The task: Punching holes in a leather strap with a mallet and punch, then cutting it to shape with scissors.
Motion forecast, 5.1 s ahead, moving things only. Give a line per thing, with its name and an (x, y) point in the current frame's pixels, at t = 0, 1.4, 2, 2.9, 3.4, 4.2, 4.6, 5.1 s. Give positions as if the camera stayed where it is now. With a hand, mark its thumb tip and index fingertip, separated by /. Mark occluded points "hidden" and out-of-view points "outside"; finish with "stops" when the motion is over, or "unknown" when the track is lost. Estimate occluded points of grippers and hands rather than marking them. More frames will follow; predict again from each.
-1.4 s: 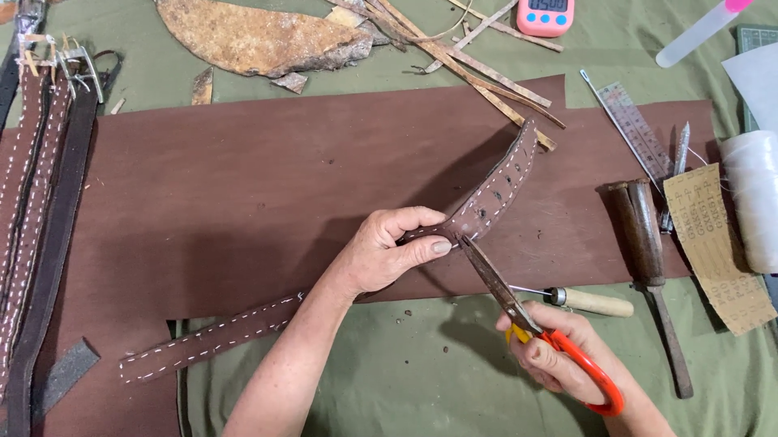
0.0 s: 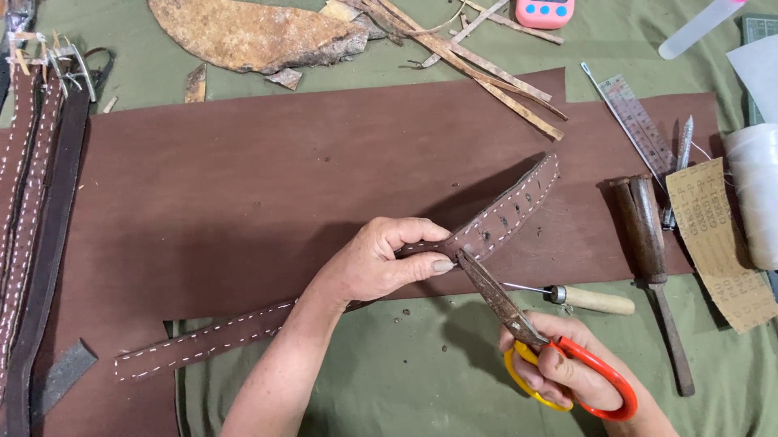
brown leather strap with white stitching and punched holes: (411, 249) (360, 271) (360, 271) (360, 271) (360, 271) (383, 268) (396, 277) (461, 269)
scissors with red and yellow handles: (530, 335) (523, 320) (516, 323) (512, 326) (517, 323) (525, 311) (540, 304) (539, 317)
left hand: (447, 264)/(459, 251) (473, 262)/(524, 252) (472, 267)/(513, 281) (473, 266)/(515, 281) (444, 233)/(441, 234) (441, 201)/(447, 203) (454, 219)/(469, 209) (468, 220)/(468, 206)
right hand: (547, 356)/(501, 356) (529, 334)/(498, 336) (516, 336)/(522, 377) (494, 340)/(486, 334) (507, 336)/(492, 339) (575, 319)/(493, 322) (586, 321)/(506, 308) (506, 359)/(527, 283)

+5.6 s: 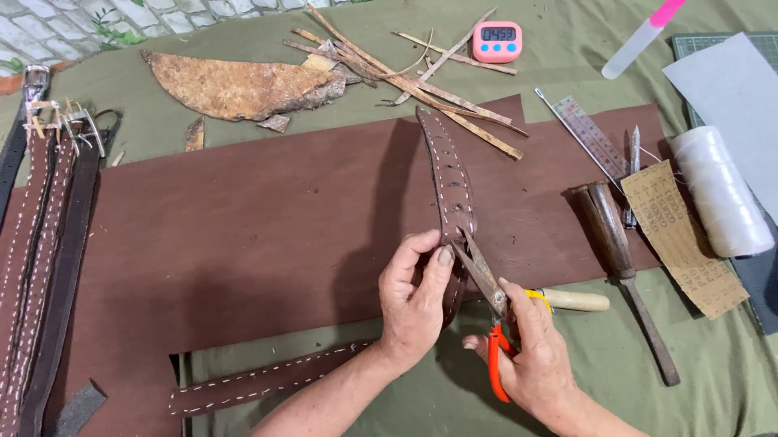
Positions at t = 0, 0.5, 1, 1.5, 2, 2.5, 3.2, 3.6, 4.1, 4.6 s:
brown leather strap with white stitching and punched holes: (455, 291) (465, 298) (466, 295) (464, 292) (458, 289) (439, 284) (437, 284) (447, 285) (453, 282) (445, 285)
scissors with red and yellow handles: (501, 308) (499, 308) (495, 306) (498, 299) (501, 299) (494, 331) (493, 327) (502, 329) (500, 327) (494, 329)
left hand: (443, 252)/(445, 238) (453, 262)/(454, 248) (453, 262)/(453, 246) (452, 258)/(450, 250) (442, 242)/(444, 263) (426, 233)/(436, 228) (429, 240)/(426, 250) (434, 244)/(431, 249) (433, 241)/(426, 260) (431, 245)/(429, 245)
right hand: (468, 342)/(508, 282) (466, 342)/(506, 281) (471, 340)/(500, 282) (513, 329)/(505, 275) (481, 328)/(504, 272) (520, 351)/(462, 338) (492, 348)/(464, 328) (490, 347)/(480, 323) (486, 344)/(478, 330) (468, 339)/(478, 340)

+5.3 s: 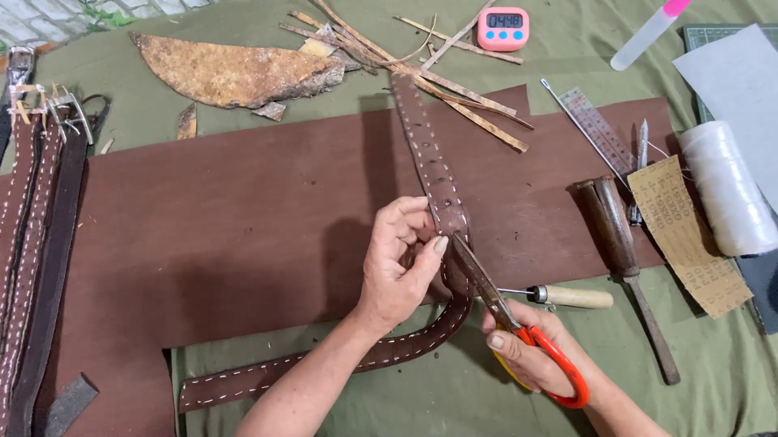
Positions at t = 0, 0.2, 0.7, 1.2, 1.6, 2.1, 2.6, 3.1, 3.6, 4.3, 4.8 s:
brown leather strap with white stitching and punched holes: (459, 285) (460, 285) (466, 285) (470, 282) (468, 278) (475, 282) (476, 284) (473, 286) (472, 283) (465, 284) (459, 280)
scissors with red and yellow handles: (508, 320) (510, 324) (513, 328) (513, 320) (527, 310) (518, 298) (508, 300) (516, 297) (517, 296) (512, 299) (508, 318)
left hand: (440, 242)/(423, 203) (447, 248)/(452, 220) (454, 250)/(458, 227) (453, 246)/(448, 214) (452, 242)/(442, 218) (456, 250)/(451, 218) (451, 246)/(439, 204) (452, 244)/(444, 211) (451, 245)/(439, 202) (449, 241)/(435, 201) (441, 234)/(421, 196)
right hand: (491, 337)/(489, 337) (492, 341)/(489, 341) (493, 343)/(494, 328) (493, 349)/(504, 303) (509, 338)/(522, 291) (483, 334)/(520, 279) (479, 338)/(512, 277) (488, 320)/(518, 271) (494, 320)/(518, 272) (490, 329)/(512, 273) (536, 328)/(478, 332)

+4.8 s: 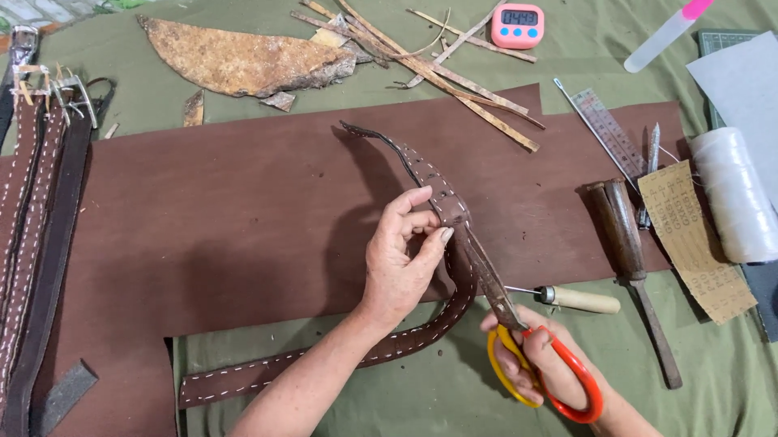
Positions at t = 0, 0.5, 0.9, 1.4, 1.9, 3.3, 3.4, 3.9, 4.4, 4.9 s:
left hand: (446, 232)/(428, 193) (449, 235)/(431, 196) (446, 230)/(448, 228) (440, 224)/(439, 230) stops
right hand: (539, 329)/(479, 331) (528, 329)/(483, 325) (523, 331)/(481, 324) (521, 340)/(479, 329) (520, 337)/(480, 327) (513, 340)/(480, 326) stops

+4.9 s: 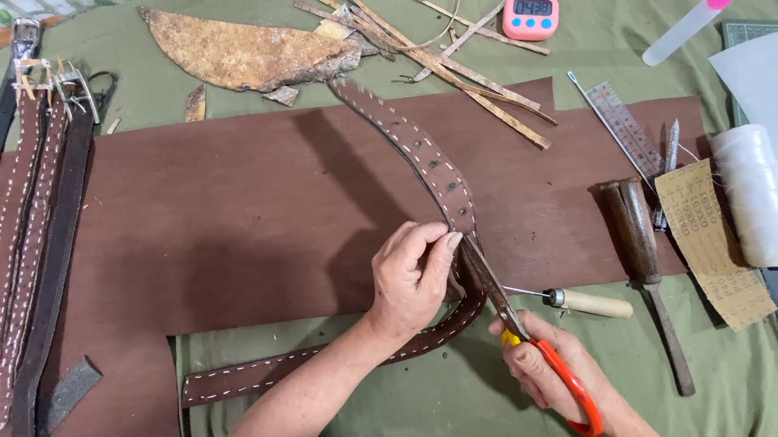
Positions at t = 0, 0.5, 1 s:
right hand: (516, 346)/(489, 334) (506, 343)/(489, 332) (490, 341)/(495, 339)

